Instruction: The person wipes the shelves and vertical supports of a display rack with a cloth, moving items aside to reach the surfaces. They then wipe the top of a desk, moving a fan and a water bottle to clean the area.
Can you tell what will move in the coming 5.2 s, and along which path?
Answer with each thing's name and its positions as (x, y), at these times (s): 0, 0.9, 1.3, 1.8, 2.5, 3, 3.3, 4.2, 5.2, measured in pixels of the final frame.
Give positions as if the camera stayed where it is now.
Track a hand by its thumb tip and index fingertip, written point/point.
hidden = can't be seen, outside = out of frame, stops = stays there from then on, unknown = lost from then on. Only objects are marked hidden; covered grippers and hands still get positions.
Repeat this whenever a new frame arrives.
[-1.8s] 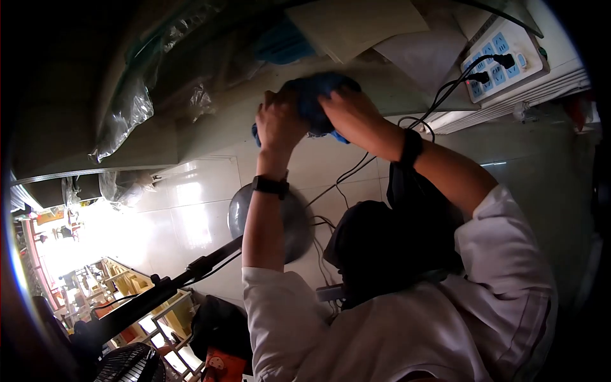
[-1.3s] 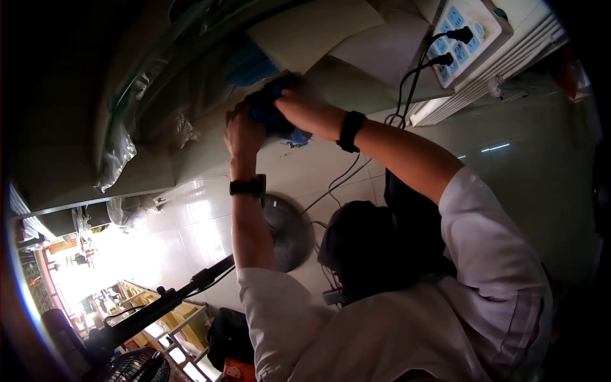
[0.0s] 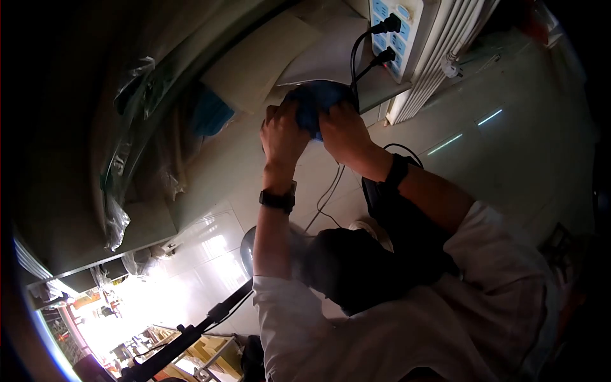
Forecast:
blue cloth: (317, 101) (317, 103) (293, 109) (297, 126) (279, 162) (281, 161) (259, 174) (198, 219) (239, 198)
left hand: (302, 116)/(298, 104) (312, 108)/(304, 92) (290, 126)/(279, 107) (287, 140)/(281, 127) (274, 182)/(274, 178) (275, 178)/(275, 175) (259, 188)/(258, 186) (204, 219)/(196, 221) (237, 196)/(225, 198)
right hand: (327, 127)/(325, 122) (329, 115)/(330, 116) (307, 122)/(308, 123) (314, 138)/(304, 121) (289, 167)/(281, 167) (294, 164)/(279, 161) (274, 175)/(258, 174) (204, 221)/(200, 219) (246, 201)/(244, 197)

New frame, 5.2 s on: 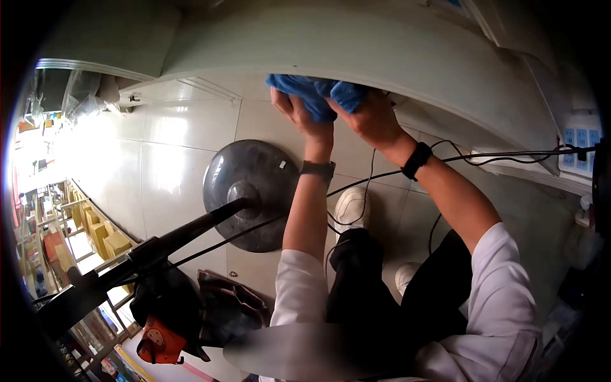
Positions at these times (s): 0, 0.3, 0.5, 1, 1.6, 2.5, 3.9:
blue cloth: (315, 94) (274, 91) (274, 89) (224, 88) (301, 98) (338, 100) (473, 144)
left hand: (309, 88)/(289, 76) (261, 99)/(258, 87) (264, 89)/(252, 76) (222, 93)/(216, 79) (295, 100)/(286, 88) (350, 89)/(318, 73) (456, 136)/(467, 129)
right hand: (329, 107)/(330, 99) (282, 107)/(274, 99) (295, 103)/(285, 91) (238, 101)/(229, 89) (308, 114)/(297, 101) (363, 113)/(343, 90) (466, 137)/(490, 134)

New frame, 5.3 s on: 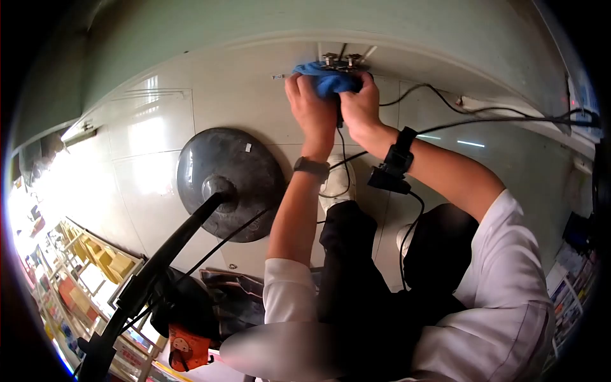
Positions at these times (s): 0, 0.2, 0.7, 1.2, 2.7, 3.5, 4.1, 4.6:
blue cloth: (327, 79) (291, 79) (265, 73) (247, 71) (394, 80) (499, 114) (455, 102) (438, 96)
left hand: (321, 86)/(309, 74) (290, 82)/(275, 77) (269, 69)/(241, 67) (251, 72)/(232, 77) (391, 84)/(374, 64) (495, 116)/(488, 109) (456, 101)/(450, 96) (441, 96)/(440, 90)
right hand: (337, 88)/(341, 73) (305, 86)/(310, 74) (283, 76)/(289, 60) (259, 83)/(266, 67) (415, 89)/(416, 75) (510, 120)/(512, 113) (462, 101)/(466, 97) (446, 95)/(448, 92)

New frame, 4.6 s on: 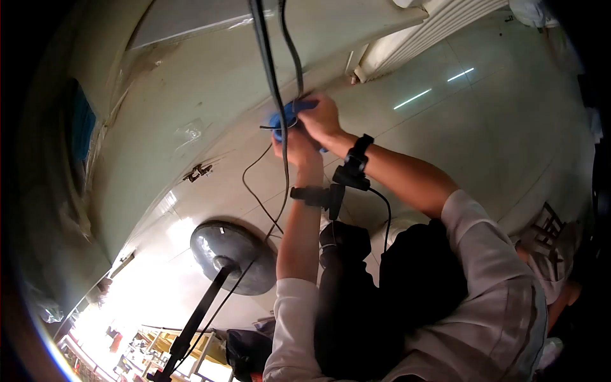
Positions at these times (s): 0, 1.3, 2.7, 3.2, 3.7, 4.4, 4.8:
blue cloth: (290, 118) (417, 60) (416, 62) (393, 78) (380, 65) (400, 65) (416, 57)
left hand: (289, 118)/(287, 113) (413, 58)/(395, 61) (410, 62)/(400, 63) (389, 77)/(381, 77) (355, 62)/(354, 67) (367, 106)/(379, 58) (383, 105)/(405, 69)
right hand: (297, 110)/(302, 102) (426, 53)/(431, 47) (428, 58)/(432, 49) (402, 70)/(406, 61) (389, 72)/(395, 52) (378, 83)/(403, 59) (407, 59)/(421, 47)

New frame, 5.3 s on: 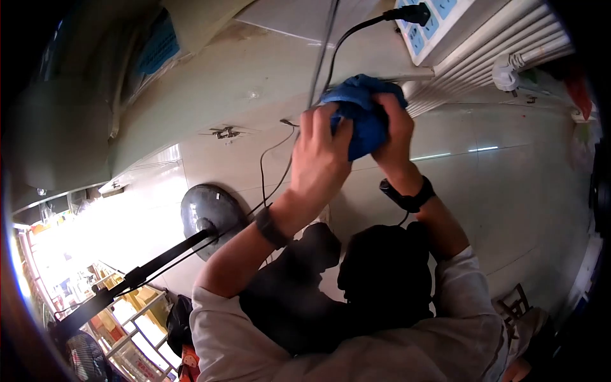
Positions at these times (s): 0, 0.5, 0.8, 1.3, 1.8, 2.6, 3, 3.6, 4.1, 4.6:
blue cloth: (363, 110) (214, 143) (269, 102) (213, 119) (234, 106) (210, 118) (160, 131) (136, 132) (133, 144) (172, 99)
left hand: (341, 145)/(351, 122) (216, 171)/(199, 162) (258, 133)/(254, 114) (216, 144)/(207, 132) (227, 138)/(223, 120) (208, 146)/(196, 133) (163, 148)/(153, 138) (135, 144)/(129, 135) (135, 159)/(127, 151) (164, 111)/(159, 98)
right hand: (362, 117)/(374, 99) (230, 164)/(208, 148) (284, 116)/(280, 111) (233, 131)/(228, 126) (253, 116)/(244, 109) (224, 134)/(217, 126) (176, 148)/(176, 145) (145, 138)/(147, 134) (143, 152)/(141, 146) (187, 113)/(189, 104)

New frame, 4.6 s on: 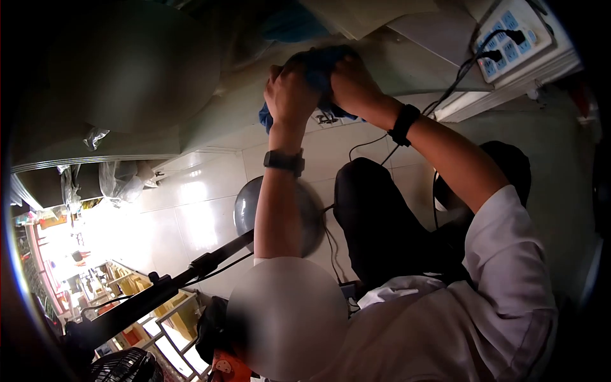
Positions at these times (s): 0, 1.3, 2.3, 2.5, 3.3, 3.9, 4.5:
blue cloth: (317, 71) (302, 87) (319, 97) (274, 106) (400, 77) (384, 82) (407, 99)
left hand: (311, 78)/(305, 65) (289, 101)/(284, 84) (314, 107)/(309, 93) (278, 116)/(266, 105) (394, 90)/(392, 82) (379, 100)/(381, 85) (377, 124)/(363, 89)
right hand: (328, 87)/(328, 80) (310, 99)/(310, 95) (330, 109)/(329, 104) (289, 120)/(288, 116) (411, 99)/(411, 96) (393, 97)/(389, 90) (425, 122)/(423, 92)

